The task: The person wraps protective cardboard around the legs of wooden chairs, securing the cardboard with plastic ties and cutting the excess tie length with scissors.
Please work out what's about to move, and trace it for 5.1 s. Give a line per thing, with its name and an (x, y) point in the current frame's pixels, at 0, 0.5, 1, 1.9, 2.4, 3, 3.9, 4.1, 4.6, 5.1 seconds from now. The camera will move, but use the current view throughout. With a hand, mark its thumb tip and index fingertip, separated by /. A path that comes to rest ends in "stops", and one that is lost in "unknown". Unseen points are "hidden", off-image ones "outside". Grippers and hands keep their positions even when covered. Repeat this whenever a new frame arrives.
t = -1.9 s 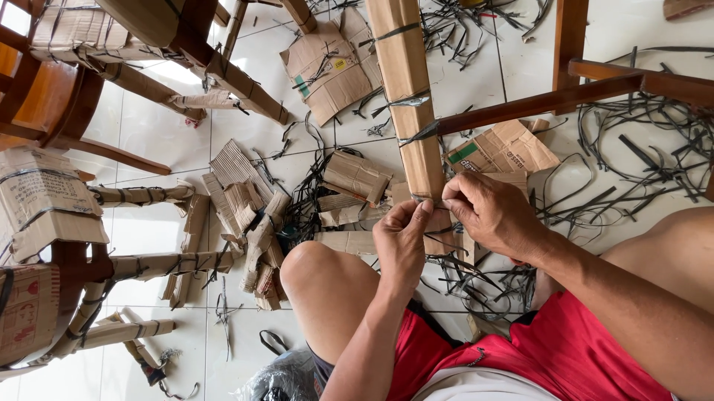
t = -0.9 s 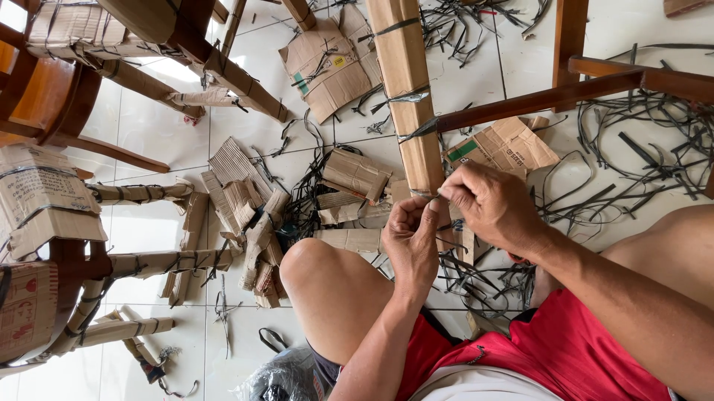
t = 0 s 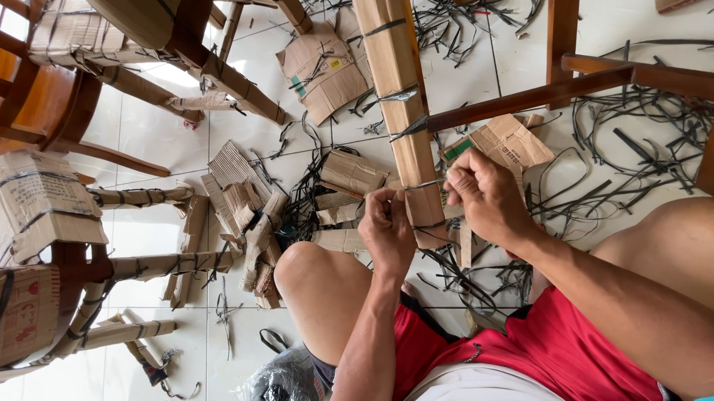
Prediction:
red-handled scissors: hidden (535, 227) (535, 227) (535, 227) (535, 227) (535, 227) (525, 239) (524, 237) (522, 235) (563, 258)
short dark plastic tie: (422, 185) (412, 191) (409, 191) (408, 186) (414, 190) (416, 185) (426, 186) (434, 184) (415, 191) (410, 194)
left hand: (395, 191)/(397, 198) (405, 196)/(402, 203) (418, 196)/(418, 202) (406, 196)/(406, 191) (408, 204)/(395, 189) (412, 194)/(396, 182) (419, 206)/(402, 185) (428, 202)/(417, 178) (408, 191)/(406, 197) (395, 190)/(390, 199)
right hand: (453, 170)/(452, 185) (432, 188)/(440, 202) (420, 208)/(432, 217) (437, 203)/(429, 196) (427, 189)/(422, 185) (427, 186)/(430, 189) (526, 233)/(535, 239) (525, 240)/(548, 220) (530, 243)/(552, 219) (551, 253)/(578, 219)

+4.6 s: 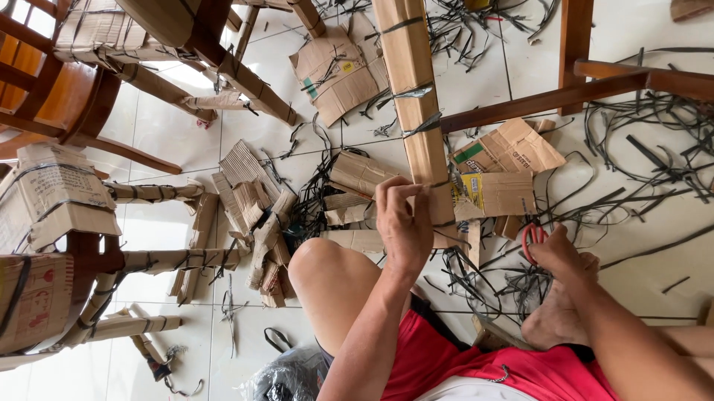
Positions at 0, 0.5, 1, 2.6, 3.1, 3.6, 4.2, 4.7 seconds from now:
wooden chair with one cardboard-wrapped leg: (535, 104) (535, 104) (535, 104) (535, 104) (535, 104) (528, 103) (491, 115) (472, 120)
red-handled scissors: (532, 238) (579, 257) (507, 279) (522, 264) (516, 272) stops
short dark plastic tie: (431, 185) (427, 187) (422, 190) (371, 193) stops
long dark plastic strap: hidden hidden (409, 226) (400, 240) (435, 272) stops
left hand: (422, 187)/(420, 192) (410, 186)/(403, 195) (401, 197)/(399, 211) (385, 187)/(387, 193) (469, 216)/(406, 182) (448, 219)/(416, 182) (400, 202)/(376, 197) (327, 210)/(345, 205)
right hand: (540, 247)/(563, 223) (564, 254)/(591, 221) (517, 305)/(484, 274) (520, 256)/(526, 260) (553, 212)/(553, 212) outside (676, 124)/outside (492, 242)/(488, 231)

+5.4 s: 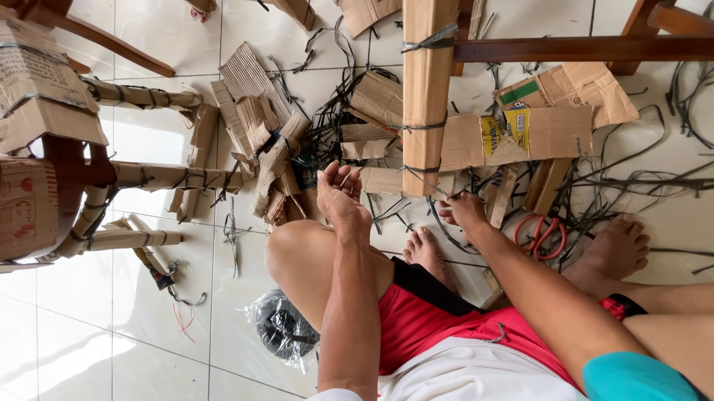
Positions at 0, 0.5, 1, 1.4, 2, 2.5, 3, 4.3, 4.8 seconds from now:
long plain cardboard strip: (387, 182) (554, 145) (707, 131) (635, 100) (567, 126) (572, 141) (641, 84) (608, 98) (622, 100)
left hand: (320, 173)/(334, 166) (419, 208)/(429, 207) (520, 193)/(525, 185) (506, 115)/(510, 108) (501, 118)/(490, 132) (492, 153)/(489, 154) (543, 173)/(549, 171) (557, 124)/(558, 94) (558, 99)/(575, 90)
right hand: (450, 195)/(448, 197) (636, 146)/(624, 145) outside outside (661, 172)/(654, 173) (691, 119)/(693, 126) outside (598, 119)/(626, 99) (633, 98)/(638, 101)

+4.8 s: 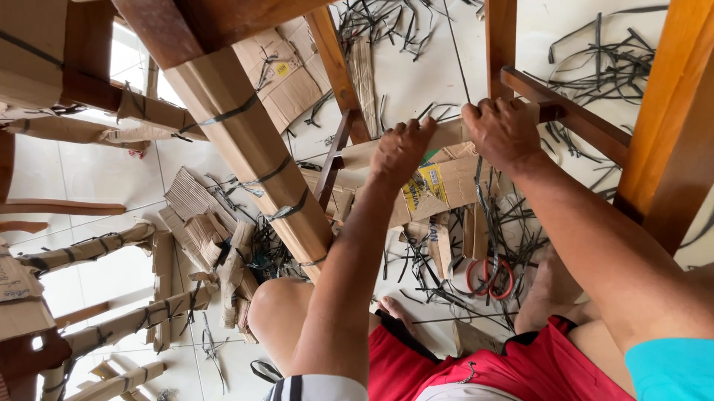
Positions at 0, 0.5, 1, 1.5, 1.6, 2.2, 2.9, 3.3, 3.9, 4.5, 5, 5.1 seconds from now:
long plain cardboard strip: (444, 136) (439, 134) (441, 131) (439, 142) (442, 140) (434, 164) (425, 162) stops
long dark plastic strap: (480, 192) (480, 192) (480, 192) (480, 192) (480, 192) (480, 192) (480, 184) (485, 173) (457, 200) (446, 193) (416, 174) (415, 171)
left hand: (417, 137)/(425, 128) (411, 148)/(420, 133) (408, 147)/(419, 133) (415, 147)/(414, 141) (421, 144)/(411, 135) (451, 284)/(427, 237) (432, 284)/(427, 241) (449, 274)/(437, 243) (428, 204)/(440, 206) (439, 203)/(456, 211) (442, 189)/(459, 203) (446, 185)/(463, 196)
right hand: (475, 120)/(479, 121) (489, 126)/(476, 124) (484, 131)/(472, 128) (484, 129)/(472, 127) (485, 127)/(474, 125) (474, 136)/(444, 85) (483, 174)/(489, 174) (487, 199)/(491, 198) (460, 244)/(450, 240) (438, 243)/(444, 195) (438, 230)/(438, 212) (449, 225)/(437, 224)

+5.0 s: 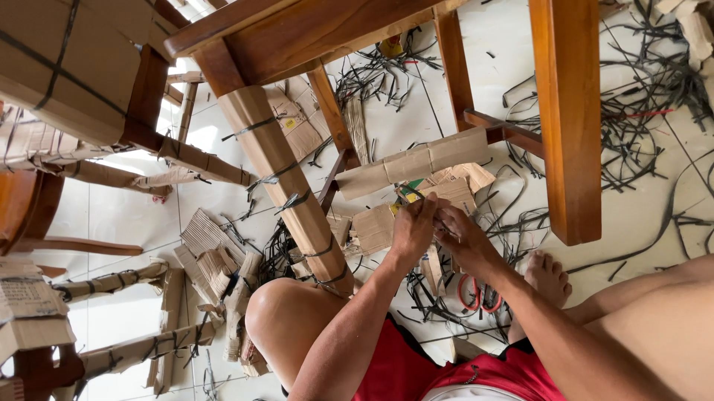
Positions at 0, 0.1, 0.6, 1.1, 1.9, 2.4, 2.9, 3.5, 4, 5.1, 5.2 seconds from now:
long plain cardboard strip: (413, 164) (413, 164) (408, 165) (409, 164) (403, 164) (405, 166) (408, 176) (407, 185) (405, 189) (419, 192) (418, 192)
long dark plastic strap: (413, 195) (411, 192) (466, 216) (473, 204) (477, 202) (471, 219) (459, 214) (459, 217) (467, 204) (465, 214) (464, 213)
left hand: (431, 191)/(447, 205) (434, 187)/(449, 198) (434, 179)/(416, 142) (450, 168)/(441, 137) (421, 174)/(422, 146) (429, 173)/(425, 151) (450, 155)/(434, 173) (464, 186)/(449, 176) (459, 188)/(445, 168) (410, 187)/(415, 180) (409, 194)/(418, 177)
right hand: (431, 226)/(431, 215) (440, 221)/(431, 224) (474, 210)/(467, 208) (483, 200)/(463, 202) (476, 201)/(464, 198) (473, 204)/(466, 202) (472, 171)/(469, 181) (465, 176)/(468, 186) (471, 167)/(469, 180) stops

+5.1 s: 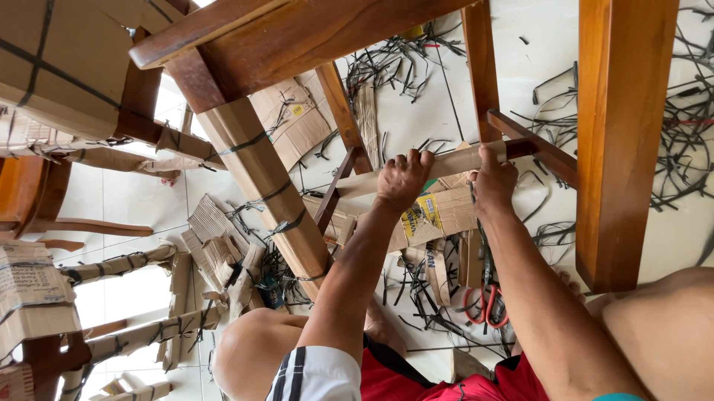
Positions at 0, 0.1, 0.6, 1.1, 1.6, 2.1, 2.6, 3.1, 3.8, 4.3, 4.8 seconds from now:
long plain cardboard strip: (424, 169) (423, 169) (421, 168) (421, 169) (420, 172) (421, 175) (424, 172) (421, 156) (422, 144) stops
long dark plastic strap: (475, 195) (474, 195) (474, 194) (472, 195) (474, 183) (475, 187) (469, 191) (477, 174) (463, 174) (446, 167) (431, 170)
left hand: (417, 163)/(423, 156) (416, 170)/(425, 153) (387, 171)/(386, 166) (394, 192)/(400, 148) (479, 133)/(468, 158) (483, 136)/(469, 151) (479, 138)/(478, 139) (476, 151)/(474, 158) (461, 134)/(469, 140) (438, 140)/(446, 152) (417, 156)/(424, 170)
right hand: (482, 144)/(483, 159) (482, 144)/(483, 159) (481, 143)/(481, 158) (480, 147)/(481, 157) (494, 160)/(487, 160) (485, 169)/(489, 172) (486, 169)/(488, 169) (485, 173)/(477, 172) (466, 187)/(458, 193) (487, 133)/(485, 143) (480, 138)/(477, 148)

